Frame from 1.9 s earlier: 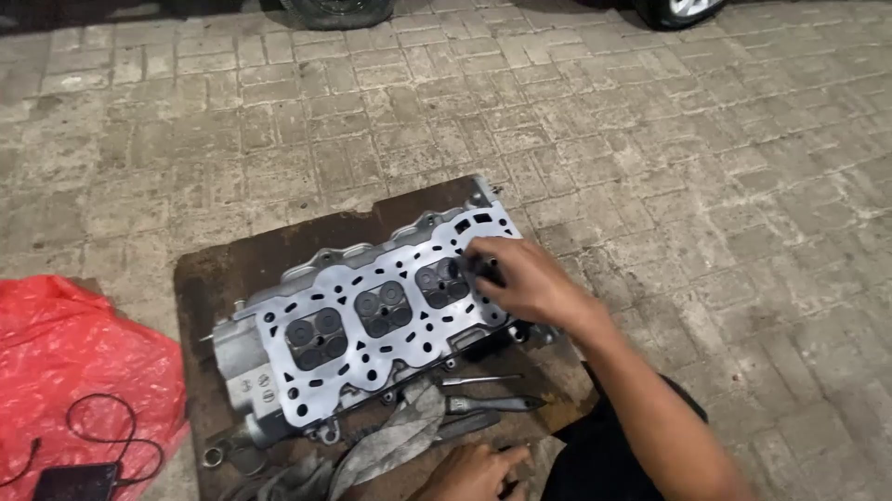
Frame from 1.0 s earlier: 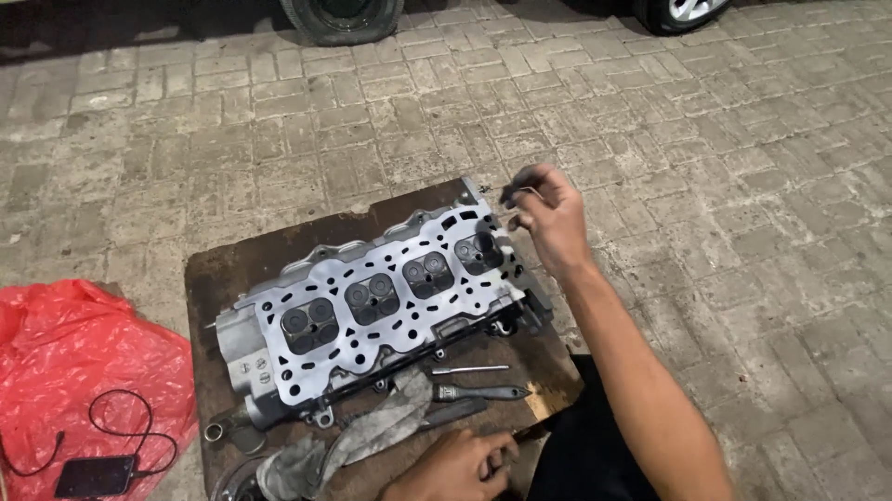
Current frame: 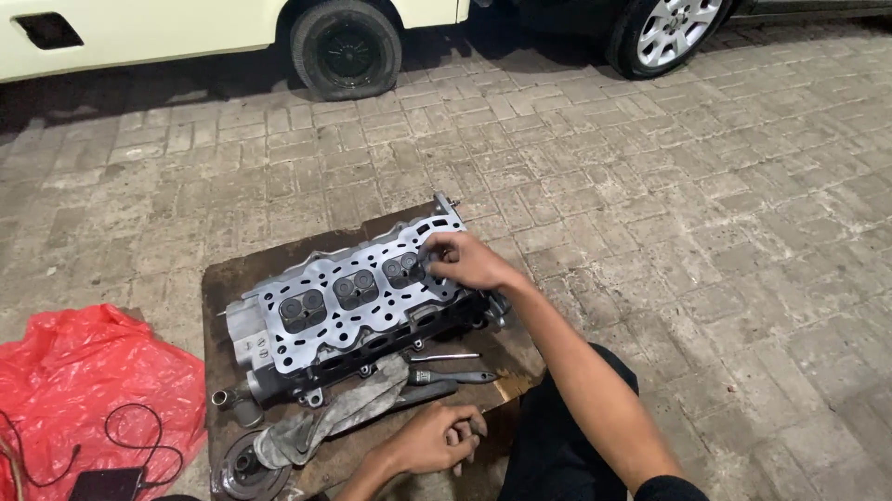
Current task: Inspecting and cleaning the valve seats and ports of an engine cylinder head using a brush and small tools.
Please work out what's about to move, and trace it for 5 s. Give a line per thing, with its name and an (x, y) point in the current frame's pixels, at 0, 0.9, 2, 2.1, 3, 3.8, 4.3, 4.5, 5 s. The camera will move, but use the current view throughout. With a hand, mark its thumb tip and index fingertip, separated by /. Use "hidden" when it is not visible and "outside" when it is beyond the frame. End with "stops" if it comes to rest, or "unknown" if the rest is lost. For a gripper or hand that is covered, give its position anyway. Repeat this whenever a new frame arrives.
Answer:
small dark gray abrasive pad: (431, 262) (432, 252) (436, 245) (425, 237) (433, 249) (428, 251) (426, 236) (430, 240) (430, 244)
left hand: (467, 445)/(478, 441) (467, 445)/(478, 443) (459, 432)/(478, 421) (461, 432)/(477, 425) (470, 440)/(483, 432) (468, 441)/(488, 428) (469, 440)/(489, 424) (468, 434)/(481, 423) (477, 438)/(490, 422)
right hand: (428, 269)/(419, 261) (431, 259)/(431, 256) (429, 255)/(429, 250) (423, 244)/(422, 243) (431, 262)/(436, 266) (431, 265)/(432, 268) (416, 244)/(423, 247) (424, 253)/(427, 253) (422, 255)/(430, 257)

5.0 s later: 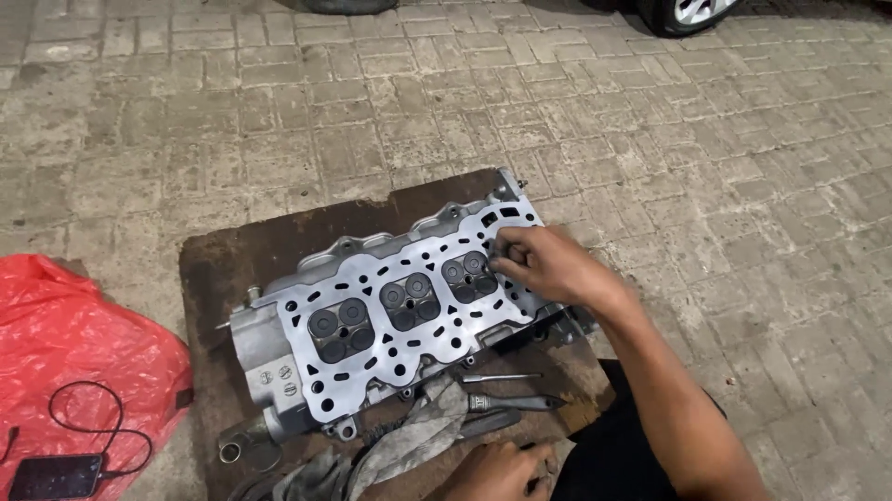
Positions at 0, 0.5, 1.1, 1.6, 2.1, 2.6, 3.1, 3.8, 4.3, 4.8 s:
small dark gray abrasive pad: (507, 253) (546, 187) (558, 208) (529, 260) (528, 266) (499, 242) (506, 247) (491, 245) (495, 246) (501, 251)
left hand: (537, 485)/(544, 460) (531, 488)/(541, 462) outside/(542, 473) (534, 500)/(543, 473) (537, 492)/(544, 464) (527, 485)/(532, 470) (532, 486)/(536, 463) (525, 493)/(536, 471) stops
right hand: (496, 267)/(506, 271) (539, 194)/(542, 198) (556, 222)/(555, 202) (526, 266)/(519, 255) (519, 283)/(516, 277) (491, 259)/(488, 253) (505, 260)/(503, 253) (491, 254)/(486, 247) (489, 253)/(490, 251) (496, 259)/(493, 254)

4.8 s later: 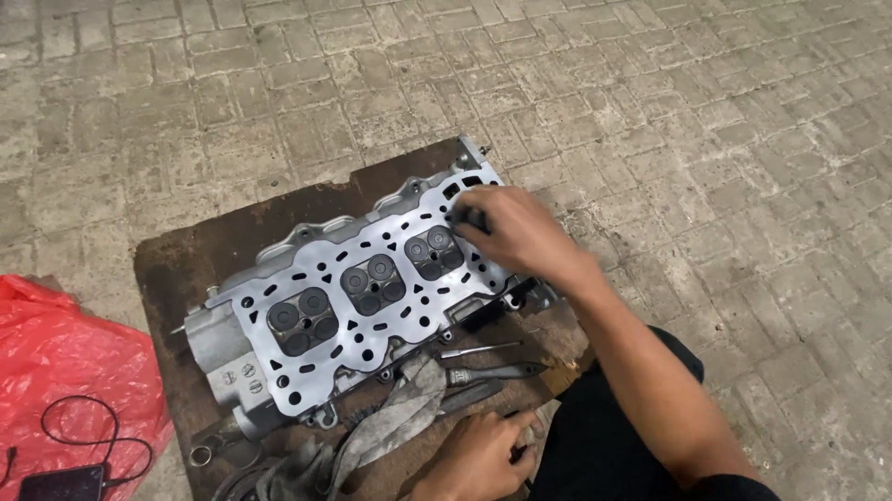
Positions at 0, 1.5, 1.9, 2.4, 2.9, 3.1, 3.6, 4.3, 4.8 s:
small dark gray abrasive pad: (467, 217) (451, 215) (454, 221) (447, 215) (447, 218) (472, 229) (465, 225) (444, 216) (453, 222)
left hand: (520, 457)/(528, 426) (524, 461)/(531, 437) (523, 463)/(531, 436) (521, 460)/(527, 438) (519, 459)/(526, 434) (522, 459)/(525, 436) (521, 461)/(525, 443) (516, 460)/(526, 439) (517, 459)/(524, 435)
right hand: (462, 226)/(460, 221) (444, 220)/(441, 220) (446, 225)/(438, 217) (436, 220)/(432, 213) (438, 222)/(430, 216) (465, 237)/(456, 227) (453, 233)/(448, 224) (437, 220)/(428, 207) (441, 227)/(432, 215)

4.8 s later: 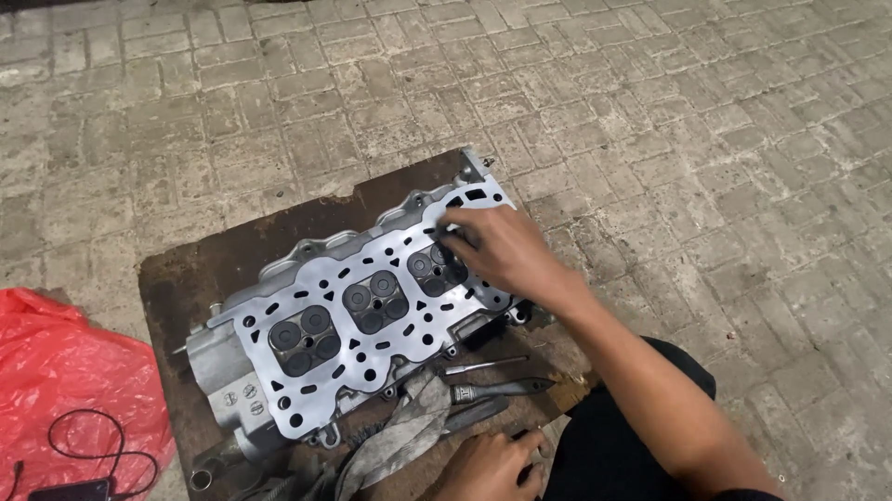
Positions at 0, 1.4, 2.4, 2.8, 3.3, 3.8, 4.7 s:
small dark gray abrasive pad: (457, 234) (457, 224) (441, 236) (454, 236) (447, 242) (438, 247) (476, 220)
right hand: (445, 238)/(436, 227) (442, 234)/(437, 225) (430, 244)/(419, 229) (442, 239)/(434, 225) (434, 244)/(426, 235) (428, 246)/(425, 235) (470, 230)/(467, 222)

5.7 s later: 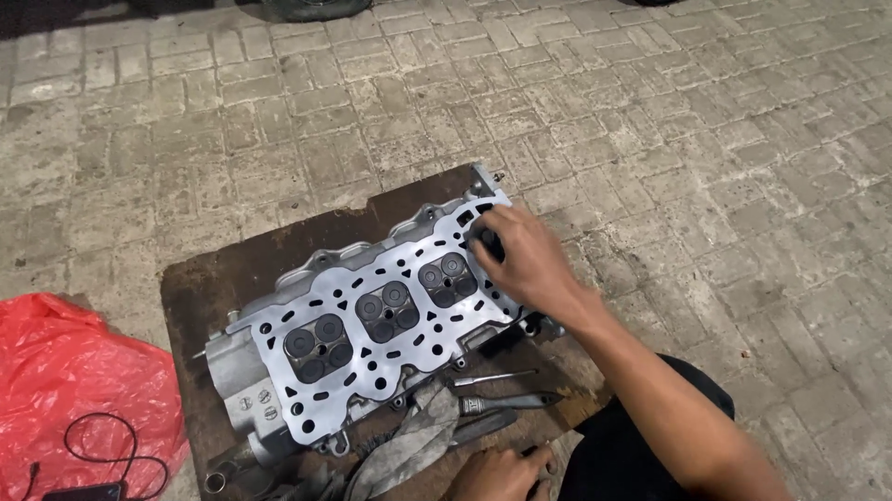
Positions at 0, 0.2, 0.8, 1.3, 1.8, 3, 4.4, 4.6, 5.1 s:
small dark gray abrasive pad: (486, 241) (470, 266) (490, 229) (477, 231) (483, 235) (487, 224) (506, 231) (497, 228) (493, 222)
right hand: (476, 246)/(476, 236) (462, 274)/(463, 268) (474, 233)/(480, 228) (467, 241)/(470, 230) (467, 246)/(475, 234) (472, 228)/(480, 219) (491, 242)/(489, 229) (487, 236)/(483, 221) (483, 222)/(483, 215)

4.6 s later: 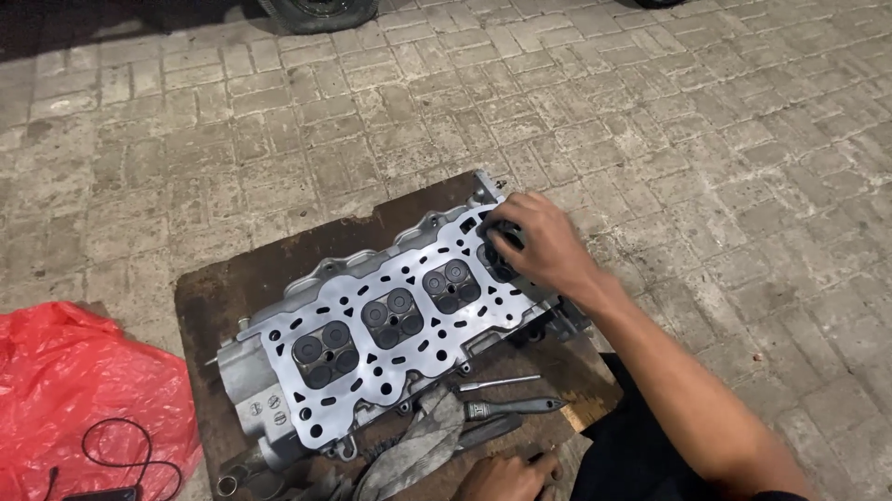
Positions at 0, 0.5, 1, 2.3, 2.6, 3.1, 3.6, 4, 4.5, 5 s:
small dark gray abrasive pad: (503, 231) (500, 225) (481, 262) (499, 247) (498, 242) (488, 261) (491, 237) (491, 236) (486, 251) (495, 234)
left hand: (544, 487)/(545, 471) (535, 493)/(540, 472) (545, 487)/(540, 467) (538, 474)/(535, 453) (529, 479)/(532, 460) (535, 479)/(532, 463) (533, 483)/(535, 459) (535, 487)/(537, 470) stops
right hand: (493, 238)/(490, 224) (490, 225)/(489, 218) (473, 262)/(463, 253) (485, 247)/(479, 237) (483, 242)/(482, 231) (474, 262)/(467, 253) (481, 240)/(474, 227) (480, 238)/(475, 229) (473, 253)/(472, 244) (479, 241)/(481, 235)

